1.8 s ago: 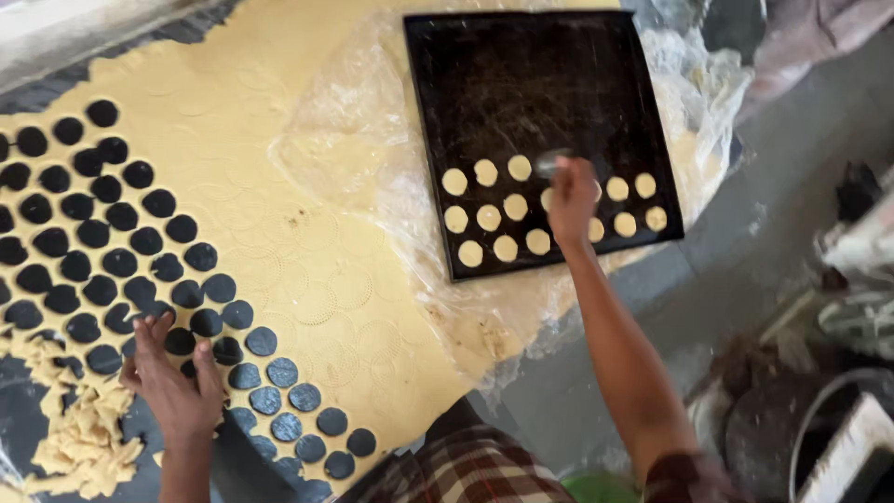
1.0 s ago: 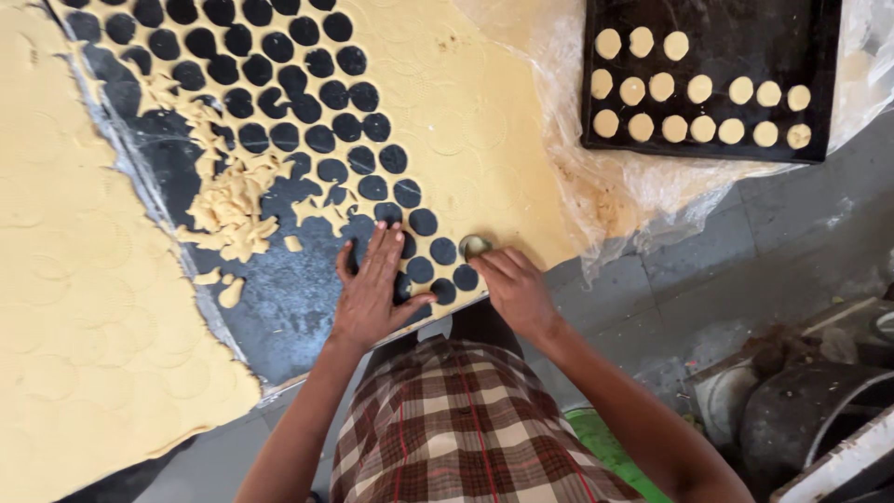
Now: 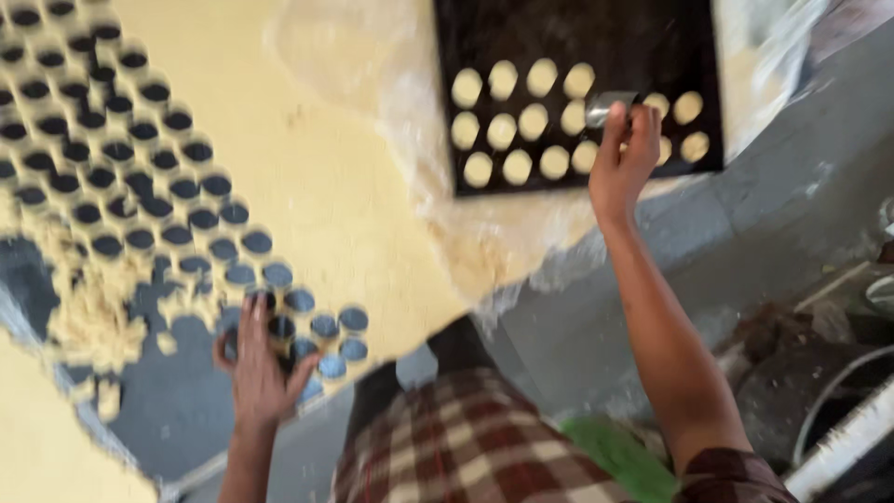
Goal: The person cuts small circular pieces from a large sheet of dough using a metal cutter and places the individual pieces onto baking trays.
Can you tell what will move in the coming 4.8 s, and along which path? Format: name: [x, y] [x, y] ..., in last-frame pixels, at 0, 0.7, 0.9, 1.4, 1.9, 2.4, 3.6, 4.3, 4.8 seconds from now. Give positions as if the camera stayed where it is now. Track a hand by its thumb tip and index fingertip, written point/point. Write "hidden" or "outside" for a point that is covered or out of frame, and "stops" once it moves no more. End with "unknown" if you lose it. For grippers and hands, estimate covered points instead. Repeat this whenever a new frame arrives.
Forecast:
metal dough cutter: [609, 109] [384, 342] [407, 305] [648, 70] [335, 298] [360, 269] [324, 267] [721, 77] [734, 182]
round dough piece: hidden [382, 341] [397, 312] [624, 74] [629, 82] [629, 82] [629, 82] [629, 82] [640, 71]
round dough piece: hidden hidden hidden hidden hidden [348, 284] [675, 48] stops
round dough piece: hidden hidden hidden hidden hidden hidden [324, 264] [702, 73] [715, 34]
left hand: [323, 355]/[259, 303] [336, 406]/[289, 333] [348, 396]/[296, 323] [341, 376]/[288, 311] [328, 367]/[265, 310] [337, 368]/[268, 319] [335, 354]/[258, 316] [330, 341]/[278, 295] [639, 95]/[622, 66]
right hand: [606, 118]/[608, 134] [397, 354]/[385, 343] [422, 284]/[418, 292] [668, 59]/[663, 80] [357, 317]/[343, 308] [369, 251]/[372, 261] [342, 288]/[324, 278] [732, 87]/[711, 105] [765, 190]/[739, 203]

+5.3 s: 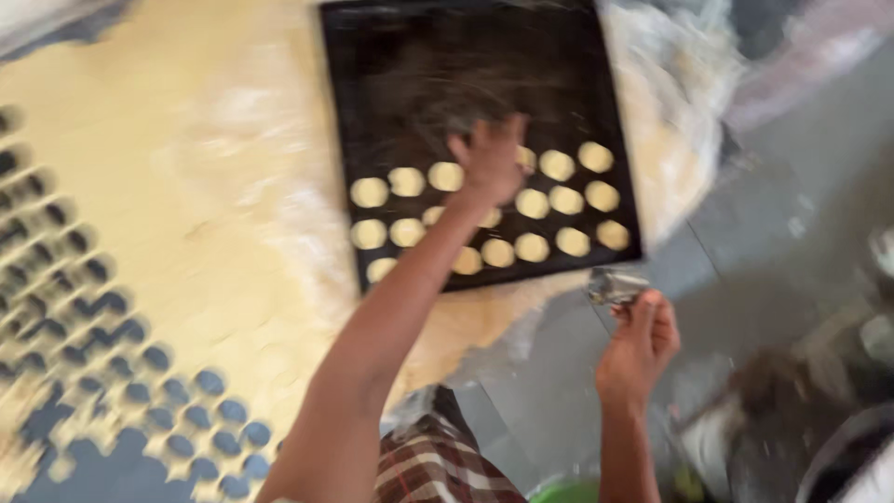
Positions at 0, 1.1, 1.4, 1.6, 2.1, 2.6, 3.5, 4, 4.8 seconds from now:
metal dough cutter: [616, 288] [208, 343] [200, 328] [216, 322] [373, 144] [255, 233] [401, 112] [257, 235] [326, 183]
round dough piece: hidden hidden hidden [214, 321] [353, 150] [363, 129] stops
round dough piece: hidden hidden hidden hidden hidden hidden [383, 119] [406, 120] [406, 120]
left hand: [527, 172]/[517, 115] [214, 379]/[187, 347] [209, 379]/[177, 349] [206, 383]/[168, 354] [216, 378]/[174, 346] [225, 384]/[168, 356] [219, 388]/[164, 356] [233, 385]/[171, 355] [210, 394]/[154, 359]
right hand: [652, 297]/[631, 297] [233, 359]/[214, 353] [221, 344]/[199, 333] [233, 338]/[219, 328] [392, 141]/[389, 154] [286, 245]/[279, 242] [410, 113]/[415, 140] [281, 245]/[276, 240] [346, 162]/[340, 177]

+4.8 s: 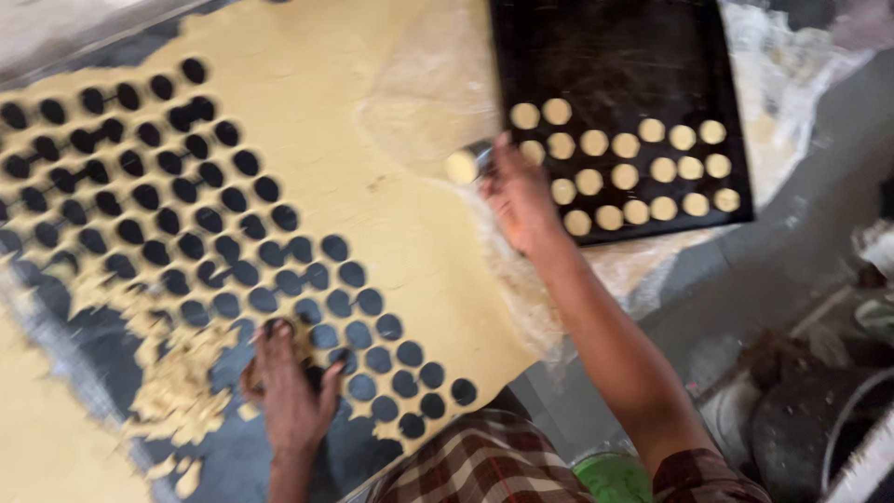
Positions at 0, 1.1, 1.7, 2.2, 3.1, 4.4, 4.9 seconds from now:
metal dough cutter: [476, 159] [327, 206] [649, 87] [384, 201] [609, 121] [277, 161] [351, 147]
round dough piece: [461, 168] [594, 108] stops
round dough piece: hidden hidden [630, 92] [624, 110] stops
round dough piece: hidden hidden hidden hidden [578, 127] [667, 109] [667, 109]
round dough piece: hidden hidden hidden hidden hidden [274, 162] [341, 160]
left hand: [339, 361]/[280, 326] [357, 364]/[295, 329] [337, 357]/[279, 325] [371, 353]/[318, 322] [520, 225]/[515, 184] [316, 280]/[256, 248] [334, 267]/[285, 233]
right hand: [502, 141]/[492, 154] [336, 207]/[330, 207] [684, 73]/[668, 87] [410, 204]/[399, 196] [632, 117]/[620, 140] [309, 180]/[287, 173] [361, 121]/[365, 140]

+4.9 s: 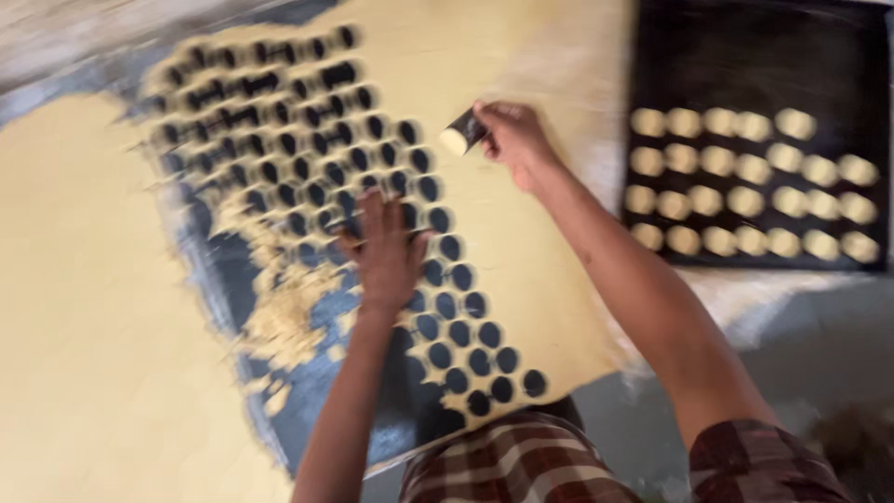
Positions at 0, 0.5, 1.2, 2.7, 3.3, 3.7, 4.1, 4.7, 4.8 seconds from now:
metal dough cutter: [465, 130] [862, 153] outside [532, 105] [819, 112] [363, 55] [365, 49] [671, 65] [742, 35]
round dough piece: [795, 124] [795, 124] [767, 120] stops
round dough piece: [453, 141] [833, 153] [797, 140] stops
round dough piece: hidden hidden hidden [510, 124] [830, 143] stops
left hand: [429, 235]/[394, 197] [727, 201]/[734, 161] [762, 181]/[765, 148] [375, 216]/[319, 184] [379, 192]/[323, 158] [386, 148]/[339, 116] [395, 144]/[351, 111] [618, 111]/[640, 28] [611, 111]/[632, 26]
right hand: [479, 107]/[479, 125] outside/[887, 171] outside [560, 77]/[553, 103] [830, 124]/[802, 139] [388, 71]/[374, 59] [371, 26]/[381, 36] [708, 51]/[692, 68] [753, 46]/[725, 62]

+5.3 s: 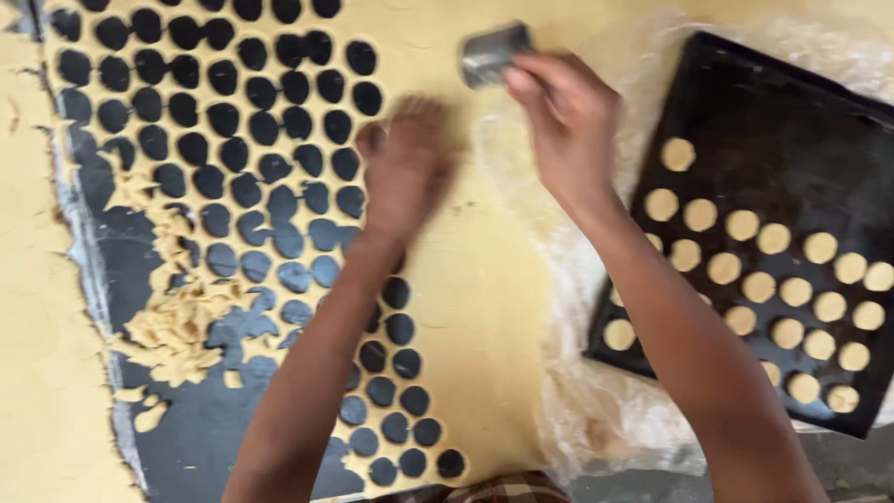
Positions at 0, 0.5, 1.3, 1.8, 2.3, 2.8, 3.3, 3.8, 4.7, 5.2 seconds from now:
metal dough cutter: [494, 54] outside [824, 127] outside outside [601, 162] [721, 293] [734, 324] [439, 408] [468, 377]
round dough piece: hidden hidden [706, 160] [691, 148] stops
round dough piece: hidden hidden hidden hidden outside outside [626, 69] [639, 82] hidden hidden
left hand: [463, 157]/[443, 105] [396, 131]/[345, 78] [669, 151]/[773, 99] [373, 174]/[344, 111] [327, 164]/[277, 101] outside [607, 76]/[635, 62] [625, 166]/[658, 96] [361, 423]/[336, 378] [424, 408]/[412, 361]
right hand: [516, 73]/[522, 58] outside [865, 139]/[819, 149] [420, 3]/outside outside [630, 129]/[625, 173] [769, 282]/[738, 291] [787, 315]/[753, 315] [452, 438]/[440, 426] [482, 361]/[478, 366]

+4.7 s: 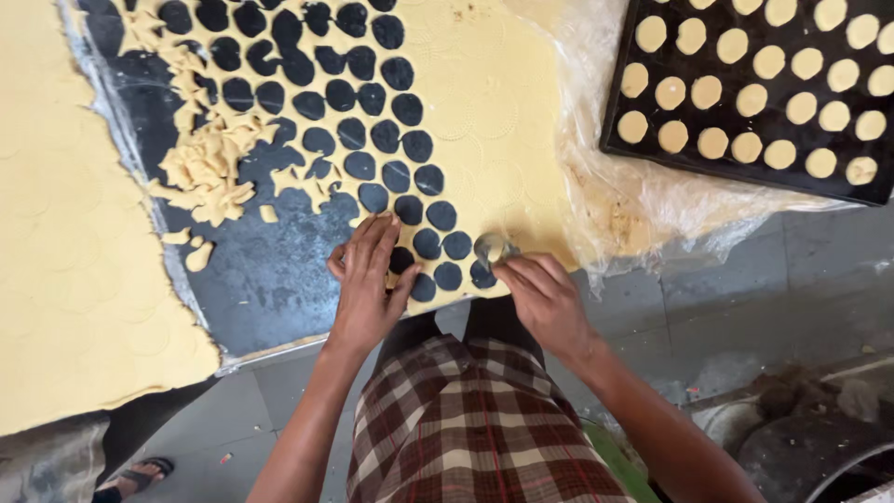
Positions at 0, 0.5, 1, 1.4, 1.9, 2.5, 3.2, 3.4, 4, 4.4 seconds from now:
metal dough cutter: [494, 251] [518, 230] outside outside [617, 174] [491, 225] outside outside [880, 30] [586, 175]
round dough piece: hidden [521, 245] outside outside hidden hidden outside outside outside outside
round dough piece: hidden hidden hidden hidden hidden [491, 222] outside outside outside outside
left hand: [420, 270]/[395, 220] [482, 247]/[469, 193] outside outside [553, 94]/[564, 46] [438, 241]/[437, 211] [697, 41]/outside outside outside [533, 109]/[539, 70]
right hand: [508, 281]/[498, 266] [532, 211]/[526, 221] outside outside [638, 200]/[635, 193] [502, 244]/[489, 232] outside outside outside/[861, 50] [609, 196]/[602, 189]

